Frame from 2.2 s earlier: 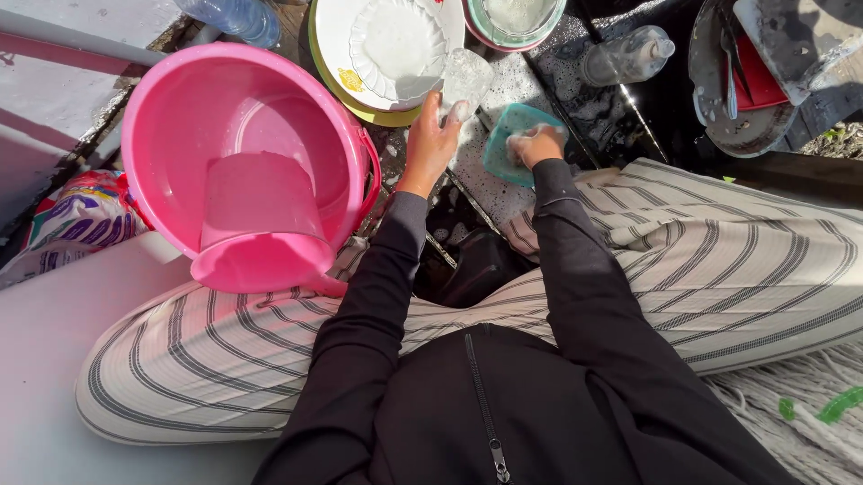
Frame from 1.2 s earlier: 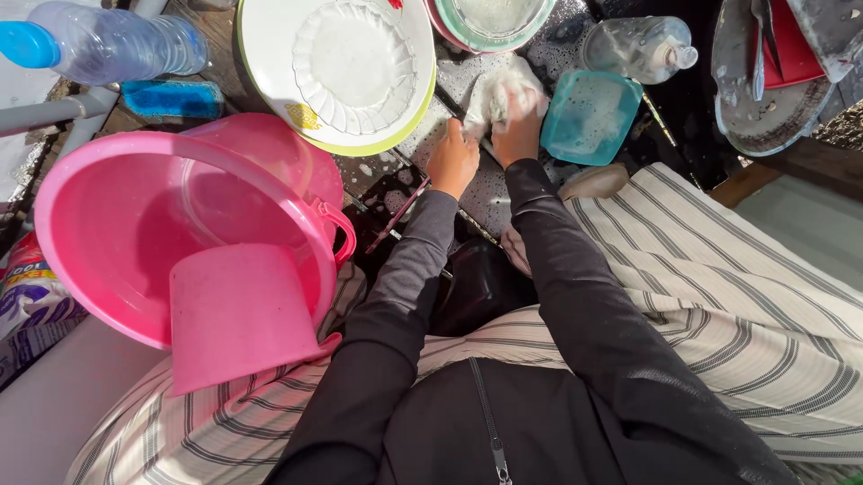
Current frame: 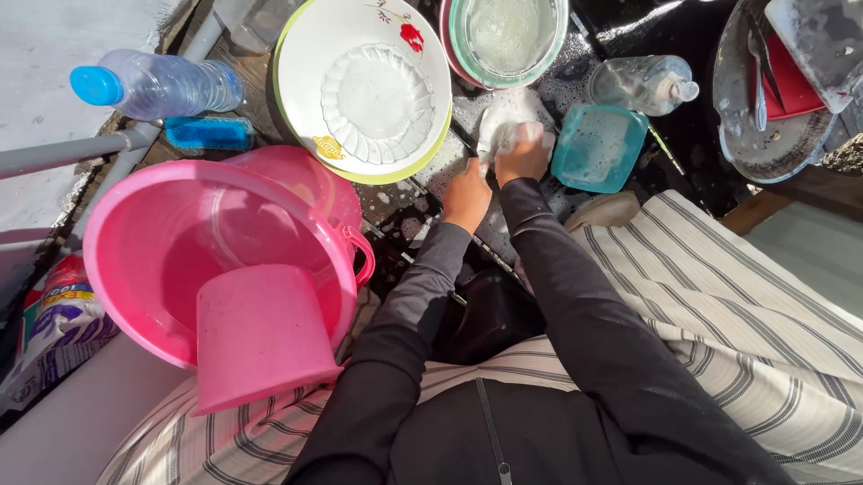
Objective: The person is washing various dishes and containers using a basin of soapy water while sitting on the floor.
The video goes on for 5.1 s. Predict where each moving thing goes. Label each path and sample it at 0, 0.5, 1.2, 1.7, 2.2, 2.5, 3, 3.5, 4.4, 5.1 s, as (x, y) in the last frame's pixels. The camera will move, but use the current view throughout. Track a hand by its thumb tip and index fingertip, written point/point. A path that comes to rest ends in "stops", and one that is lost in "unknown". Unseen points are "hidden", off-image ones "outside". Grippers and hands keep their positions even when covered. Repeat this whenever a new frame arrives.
long-handled metal spatula: (481, 159) (482, 161) (479, 145) (482, 143) (477, 137) (475, 146) (474, 143) (474, 144) (466, 141) (466, 137)
grey-green scouring pad: (514, 136) (515, 153) (517, 127) (510, 110) (503, 114) (497, 124) (497, 124) (496, 140) (493, 134) (494, 124)
left hand: (483, 168)/(478, 160) (483, 172)/(477, 166) (480, 164)/(476, 162) (478, 166)/(475, 166) (477, 159)/(474, 162) (475, 160)/(470, 165) (475, 154)/(469, 159) (477, 164)/(472, 165) (468, 160)/(463, 160) (470, 154)/(466, 153)
right hand: (504, 126)/(523, 108) (507, 124)/(523, 109) (500, 145)/(519, 119) (493, 128)/(507, 103) (484, 129)/(497, 101) (486, 135)/(493, 110) (487, 135)/(492, 108) (491, 148)/(499, 120) (490, 160)/(479, 140) (488, 139)/(493, 111)

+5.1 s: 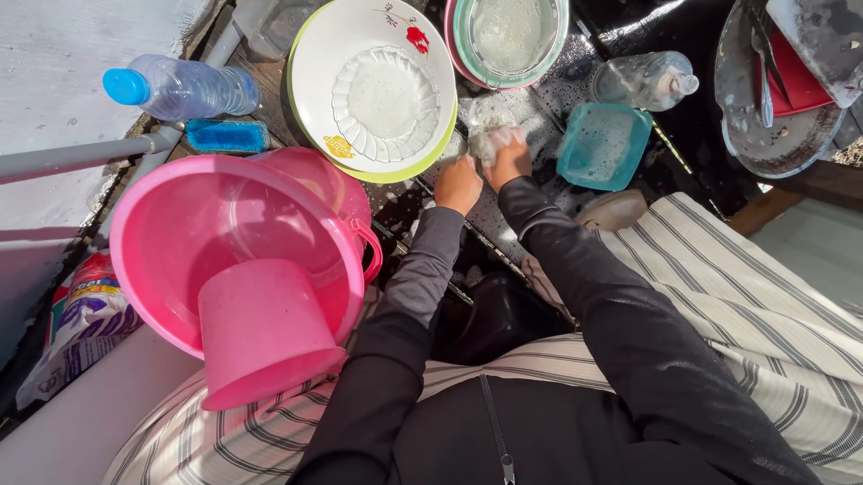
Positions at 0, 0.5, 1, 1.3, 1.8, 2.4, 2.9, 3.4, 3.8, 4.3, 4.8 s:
long-handled metal spatula: (469, 154) (469, 159) (469, 157) (459, 173) (465, 170) (463, 174) (466, 147) (426, 101) (478, 134) (463, 132) (401, 151)
grey-green scouring pad: (496, 141) (504, 149) (510, 136) (560, 117) (506, 135) (495, 143) (517, 134) (496, 149) (539, 56) (494, 76) (595, 93)
left hand: (473, 170)/(470, 169) (474, 170)/(473, 169) (470, 171)/(470, 164) (459, 182)/(457, 160) (472, 178)/(474, 163) (470, 185)/(470, 177) (468, 166)/(469, 160) (369, 53)/(403, 72) (475, 156)/(476, 131) (466, 166)/(463, 137) (402, 140)/(397, 131)
right hand: (492, 156)/(495, 129) (495, 151)/(501, 133) (497, 138)/(508, 114) (551, 97)/(555, 93) (497, 145)/(498, 123) (486, 147)/(484, 128) (534, 124)/(524, 116) (478, 183)/(486, 141) (504, 92)/(541, 58) (469, 103)/(486, 75) (594, 85)/(600, 76)

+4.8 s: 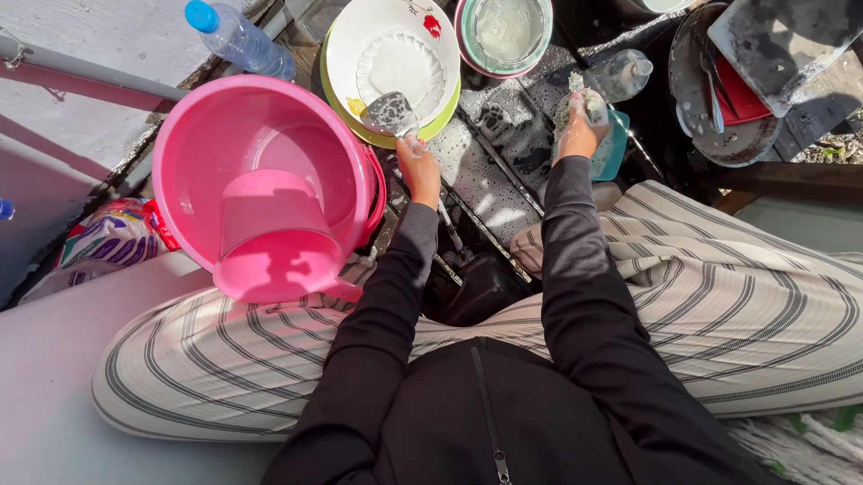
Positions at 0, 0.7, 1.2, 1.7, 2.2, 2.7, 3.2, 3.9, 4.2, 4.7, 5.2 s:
long-handled metal spatula: (413, 155) (419, 164) (434, 156) (426, 180) stops
grey-green scouring pad: (580, 113) (603, 149) (594, 154) (594, 154) (594, 154) (579, 146) (490, 110) (496, 110) (498, 112) (522, 102) (502, 99)
pair of dark kitchen knives: (716, 78) (716, 78) (721, 74) (746, 58) (444, 68) (476, 71) (486, 77) (493, 90) (489, 102) (495, 113) (477, 61)
left hand: (416, 140)/(412, 132) (476, 144)/(430, 118) (484, 139)/(468, 105) (511, 121)/(516, 108) (464, 98)/(479, 96) (466, 119)/(479, 113) (471, 136)/(471, 118) (482, 140)/(477, 138) (483, 143)/(482, 141) (482, 148)/(485, 145) (479, 112)/(485, 95)
right hand: (580, 97)/(584, 91) (636, 122)/(632, 132) (706, 90)/(727, 71) (733, 41)/(744, 35) (494, 144)/(489, 115) (562, 155)/(580, 129) (496, 103)/(498, 78) (507, 91)/(509, 73) (505, 90)/(505, 76) (516, 87)/(517, 73) (500, 105)/(499, 79)

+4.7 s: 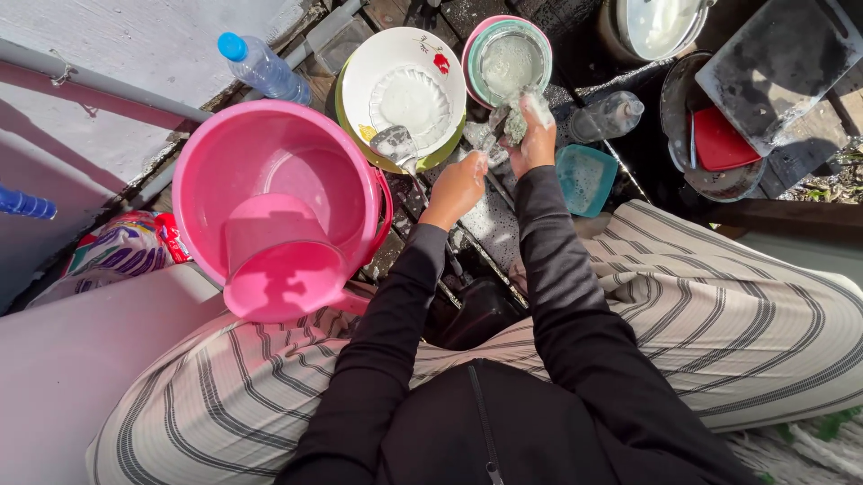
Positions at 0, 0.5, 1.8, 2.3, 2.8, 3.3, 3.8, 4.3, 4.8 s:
grey-green scouring pad: (520, 121) (500, 116) (571, 189) (581, 184) (581, 184) (581, 184) (569, 187) (548, 169) (521, 140)
pair of dark kitchen knives: (494, 131) (478, 81) outside outside outside hidden hidden hidden hidden
metal fork: (693, 140) (693, 140) (693, 140) (712, 162) (694, 133) (472, 77) (496, 164) stops
left hand: (480, 164)/(483, 161) (479, 130)/(485, 114) outside (507, 8)/outside (525, 127)/(526, 101) (492, 97)/(496, 105) (491, 175)/(502, 175) (482, 179)/(486, 163) (481, 186)/(487, 168)
right hand: (515, 107)/(516, 94) (499, 122)/(498, 98) (563, 192)/(576, 197) (710, 126)/(714, 131) (691, 137)/(699, 142) (482, 123)/(480, 119) (556, 191)/(580, 176) (539, 162)/(550, 152) (500, 139)/(518, 137)

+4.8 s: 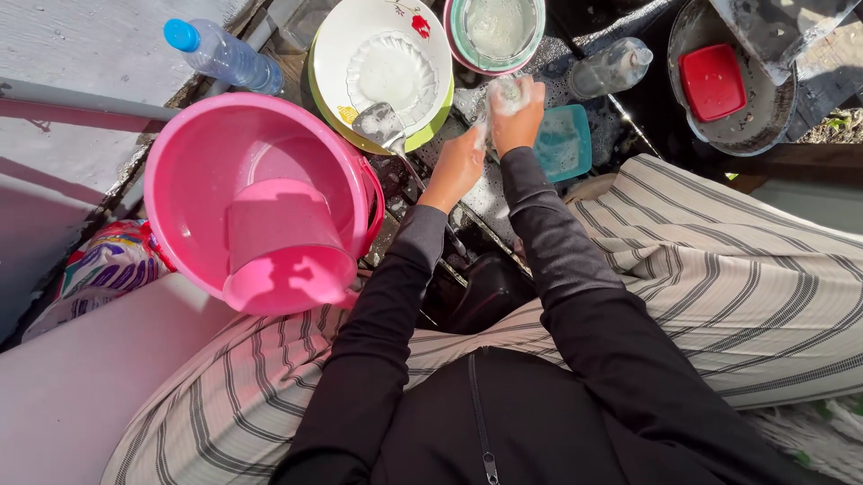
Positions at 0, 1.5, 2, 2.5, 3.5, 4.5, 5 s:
grey-green scouring pad: (508, 94) (505, 69) (533, 151) (558, 132) (558, 132) (585, 31) (570, 54)
metal fork: (483, 124) (476, 36) outside hidden hidden hidden hidden
teal square plastic container: (560, 143) (560, 143) (560, 143) (560, 143) (553, 144) (583, 26) (569, 51)
left hand: (472, 150)/(477, 129) (477, 49)/(476, 31) outside outside (519, 145)/(510, 132) (552, 75)/(535, 10) (540, 86)/(523, 24)
right hand: (487, 96)/(506, 91) (481, 83)/(484, 55) (515, 167)/(537, 158) (604, 103)/(601, 113) (646, 27)/(615, 45) (639, 35)/(621, 47) (641, 28)/(626, 51)

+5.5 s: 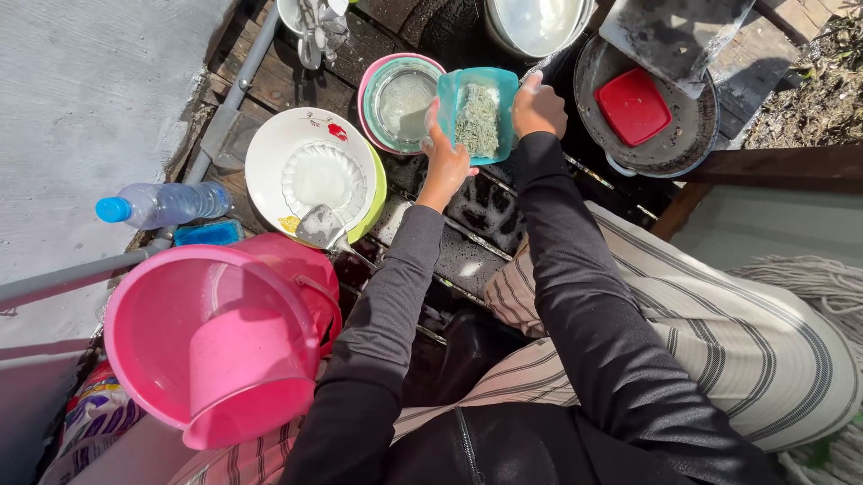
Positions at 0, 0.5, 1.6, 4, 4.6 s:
grey-green scouring pad: (477, 120) (477, 111) (485, 130) hidden (397, 282)
teal square plastic container: (477, 116) (477, 106) (485, 127) (415, 239) (415, 239)
clear dish soap bottle: (533, 100) (531, 97) (540, 104) hidden (107, 290)
left hand: (459, 144)/(433, 92) (459, 138)/(433, 88) (464, 150)/(438, 101) (124, 360)/(93, 334) (57, 458)/(16, 429)

